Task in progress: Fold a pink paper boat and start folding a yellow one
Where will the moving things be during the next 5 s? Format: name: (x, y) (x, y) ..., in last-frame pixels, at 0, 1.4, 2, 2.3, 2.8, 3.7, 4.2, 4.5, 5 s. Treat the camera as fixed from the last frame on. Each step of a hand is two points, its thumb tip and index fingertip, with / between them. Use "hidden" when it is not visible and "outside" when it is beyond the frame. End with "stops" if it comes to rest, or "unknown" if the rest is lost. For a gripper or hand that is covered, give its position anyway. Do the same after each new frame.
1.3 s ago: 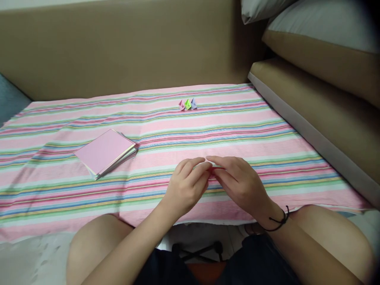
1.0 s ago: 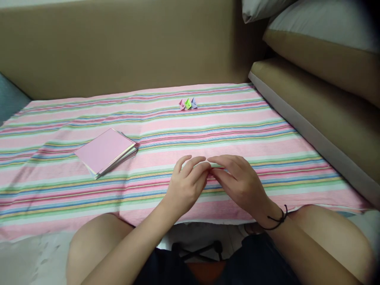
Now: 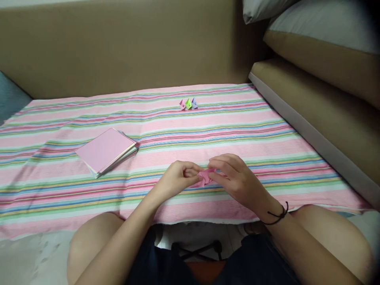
pink paper boat: (205, 176) (208, 175) (210, 174) (210, 177) (204, 185) (207, 179) (212, 179) (207, 176) (215, 170)
left hand: (205, 180)/(207, 177) (205, 177)/(208, 177) (212, 179)/(209, 180) (211, 176)/(203, 183) (214, 180)/(206, 193) (211, 174)/(206, 185) (205, 166)/(204, 190) (210, 172)/(199, 187) (210, 167)/(211, 189)
right hand: (215, 175)/(208, 177) (211, 176)/(210, 171) (209, 178)/(208, 178) (208, 179)/(207, 180) (209, 173)/(210, 181) (208, 177)/(216, 190) (211, 178)/(211, 192) (207, 175)/(216, 187) (213, 164)/(214, 174)

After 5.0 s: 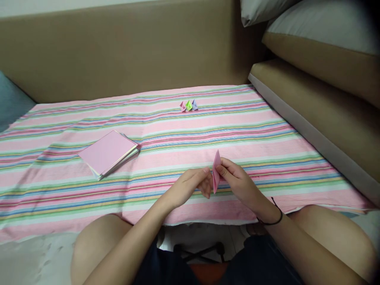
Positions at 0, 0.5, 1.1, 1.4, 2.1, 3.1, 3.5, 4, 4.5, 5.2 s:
pink paper boat: (216, 171) (216, 168) (207, 162) (205, 162) (198, 158) (174, 111) stops
left hand: (211, 168)/(213, 190) (214, 173)/(210, 185) (199, 158)/(202, 173) (199, 159)/(198, 168) (179, 152)/(183, 153) (171, 161)/(177, 167) (172, 163)/(177, 169) (173, 162)/(177, 170) (174, 163)/(178, 171) (122, 155)/(129, 156)
right hand: (215, 164)/(216, 175) (221, 160)/(213, 161) (221, 161)/(219, 159) (219, 163)/(215, 162) (209, 163)/(209, 162) (173, 112)/(175, 113) (176, 113)/(178, 113) (176, 113)/(179, 114) (176, 113)/(179, 113) (137, 133)/(140, 136)

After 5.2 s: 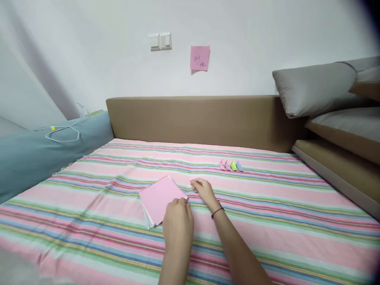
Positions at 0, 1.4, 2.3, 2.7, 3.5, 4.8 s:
left hand: (186, 204)/(188, 205) (179, 210)/(166, 202) (164, 196)/(159, 205) (165, 197)/(160, 208) (165, 198)/(162, 210) (163, 197)/(161, 198)
right hand: (191, 179)/(191, 183) (191, 184)/(182, 185) (188, 193)/(185, 193) (186, 199)/(183, 199) (187, 201)/(182, 196) (191, 198)/(182, 195)

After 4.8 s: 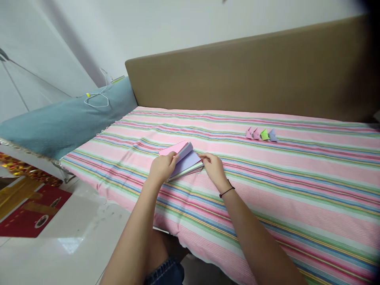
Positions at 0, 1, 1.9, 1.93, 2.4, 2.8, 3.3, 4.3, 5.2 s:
left hand: (178, 156)/(176, 157) (190, 168)/(183, 154) (171, 153)/(169, 158) (171, 153)/(169, 159) (169, 153)/(170, 159) (170, 153)/(170, 160) (182, 161)/(177, 163) (177, 156)/(173, 163) (172, 155)/(173, 162)
right hand: (206, 160)/(197, 157) (205, 158)/(199, 148) (203, 160)/(195, 156) stops

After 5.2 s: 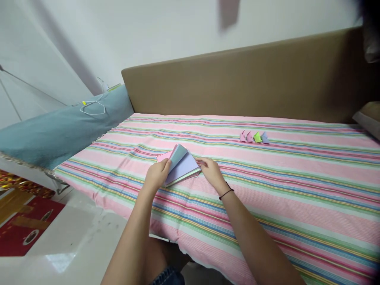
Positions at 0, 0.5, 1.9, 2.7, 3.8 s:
red paper sheet: hidden hidden (187, 167) (187, 166) (226, 163)
left hand: (170, 161)/(171, 167) (177, 167)/(181, 160) (177, 168)/(181, 160) (181, 176)/(180, 160) (173, 167)/(179, 150)
right hand: (203, 165)/(193, 160) (201, 164)/(189, 155) (196, 163)/(191, 159) (198, 155)/(193, 158) (248, 163)/(244, 161)

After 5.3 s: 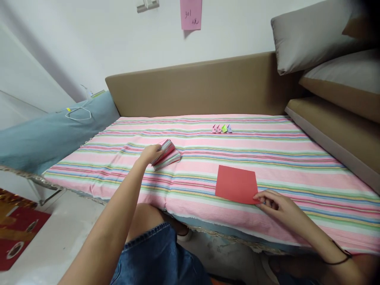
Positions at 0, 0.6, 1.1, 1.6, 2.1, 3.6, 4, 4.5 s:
left hand: (164, 151)/(160, 154) (172, 163)/(169, 158) (164, 150)/(160, 150) (162, 150)/(158, 152) (166, 154)/(168, 150) (160, 154)/(162, 148) (158, 154)/(165, 145) (157, 156)/(165, 151)
right hand: (256, 203)/(254, 201) (257, 204)/(254, 201) (258, 204)/(255, 201) (258, 204)/(255, 201) (259, 204)/(255, 201) (259, 206)/(257, 202) (246, 196)/(241, 189) (182, 163)/(176, 156)

